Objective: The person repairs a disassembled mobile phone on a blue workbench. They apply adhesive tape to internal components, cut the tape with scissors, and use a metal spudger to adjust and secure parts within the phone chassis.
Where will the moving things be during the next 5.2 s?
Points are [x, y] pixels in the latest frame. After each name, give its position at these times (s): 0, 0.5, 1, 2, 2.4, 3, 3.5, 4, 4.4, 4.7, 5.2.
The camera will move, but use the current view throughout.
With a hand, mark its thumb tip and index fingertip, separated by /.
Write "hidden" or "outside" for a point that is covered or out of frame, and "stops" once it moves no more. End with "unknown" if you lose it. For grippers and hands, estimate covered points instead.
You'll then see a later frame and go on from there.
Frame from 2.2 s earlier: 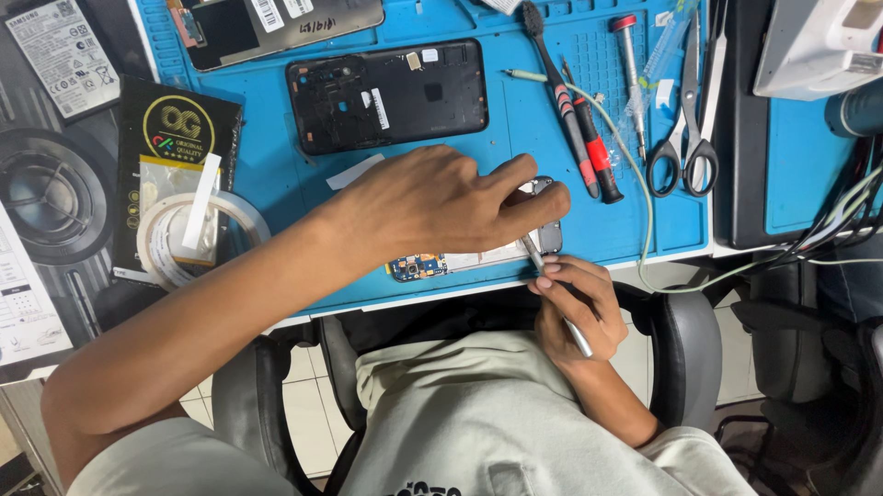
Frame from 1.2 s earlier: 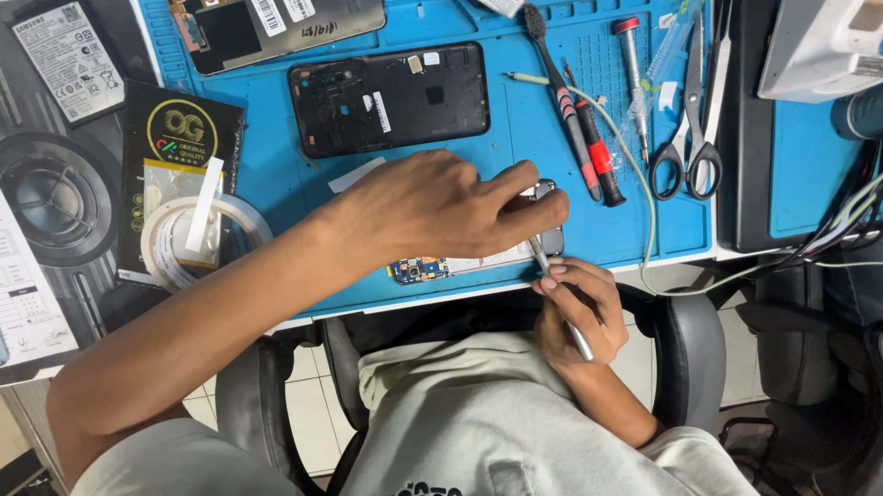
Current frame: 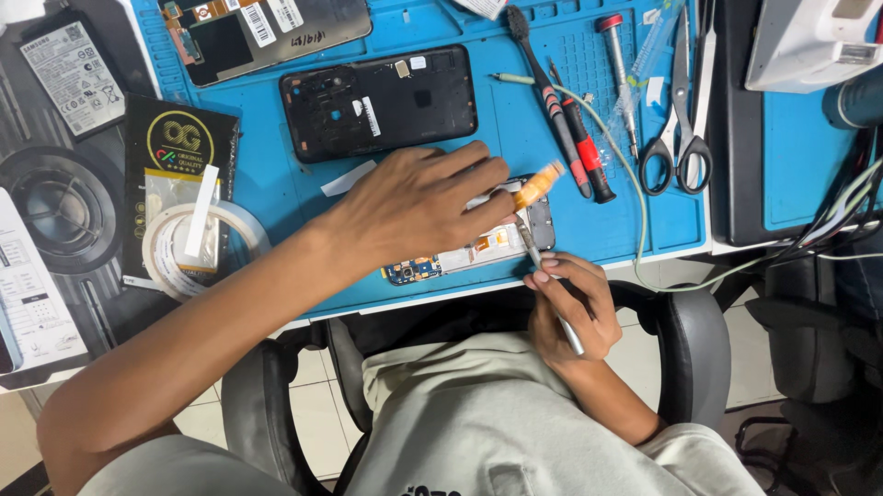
silver metal blade tool: [549, 285] [550, 285] [550, 284] [722, 217] [543, 80] [560, 89] [568, 82] stops
curved white tape backing strip: [348, 178] [350, 175] [353, 143] stops
orange and black flex cable: [538, 185] [546, 192] [430, 171] [430, 171] [430, 171] [430, 171] [433, 196] [409, 197] [372, 216] [365, 211] [363, 205]
left hand: [481, 204]/[490, 196] [483, 209]/[494, 200] [486, 203]/[485, 196] [354, 136]/[336, 138] [334, 167]/[319, 173] [367, 192]/[355, 144] [416, 295]/[392, 176] [418, 284]/[408, 189] [403, 292]/[398, 203] [405, 291]/[398, 229] [410, 286]/[408, 227]
right hand: [539, 267]/[541, 269] [536, 267]/[541, 269] [536, 267]/[544, 273] [679, 199]/[736, 173] [545, 106]/[550, 74] [560, 150]/[555, 112] [496, 214]/[487, 163] [478, 224]/[488, 177] [449, 247]/[435, 221] [462, 247]/[426, 221] [460, 248]/[423, 218]

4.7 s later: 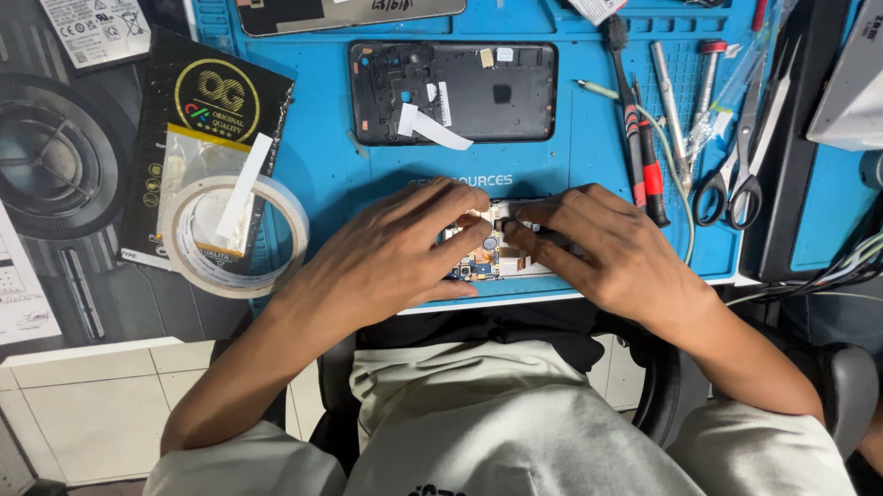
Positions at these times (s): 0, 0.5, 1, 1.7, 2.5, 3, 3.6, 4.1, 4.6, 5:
orange and black flex cable: [509, 226] [501, 218] [504, 216] [509, 214] [517, 209] [572, 216] [563, 208] [548, 203] [542, 209] [543, 211]
left hand: [469, 296]/[475, 231] [473, 291]/[481, 229] [482, 291]/[476, 231] [495, 285]/[475, 225] [498, 278]/[470, 234] [496, 284]/[485, 231] stops
right hand: [540, 258]/[510, 227] [535, 258]/[506, 223] [533, 253]/[509, 226] [535, 255]/[508, 224] [541, 254]/[513, 222] [613, 226]/[628, 199] [595, 255]/[600, 207] [585, 271]/[582, 204] [596, 292]/[576, 214] [594, 295]/[558, 227]

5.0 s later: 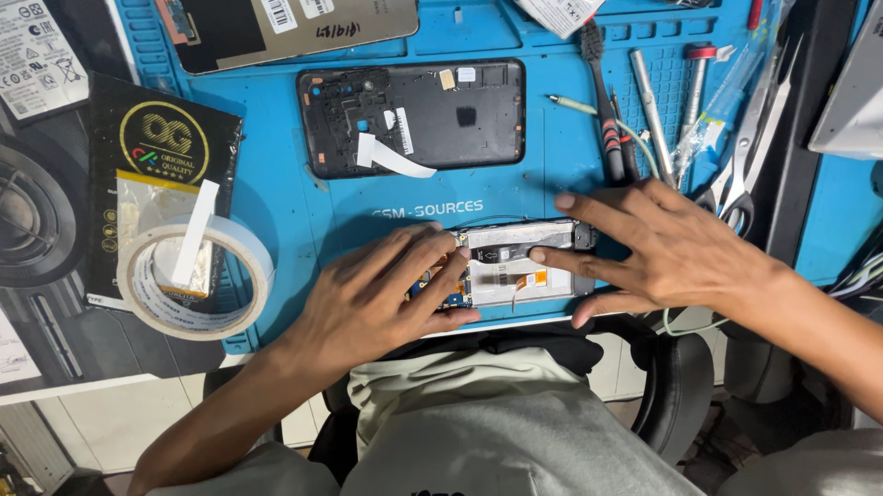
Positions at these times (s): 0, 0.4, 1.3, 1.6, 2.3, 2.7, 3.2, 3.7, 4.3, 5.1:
orange and black flex cable: [513, 254] [514, 252] [504, 254] [490, 255] [482, 256] [480, 255] [479, 255] [477, 256] hidden hidden
right hand: [579, 320]/[542, 249] [582, 334]/[546, 251] [566, 323]/[519, 248] [556, 324]/[509, 250] [541, 324]/[496, 247] [548, 337]/[501, 250] [541, 328]/[496, 246] [539, 326]/[494, 253] [528, 336]/[482, 248] [533, 346]/[517, 262]

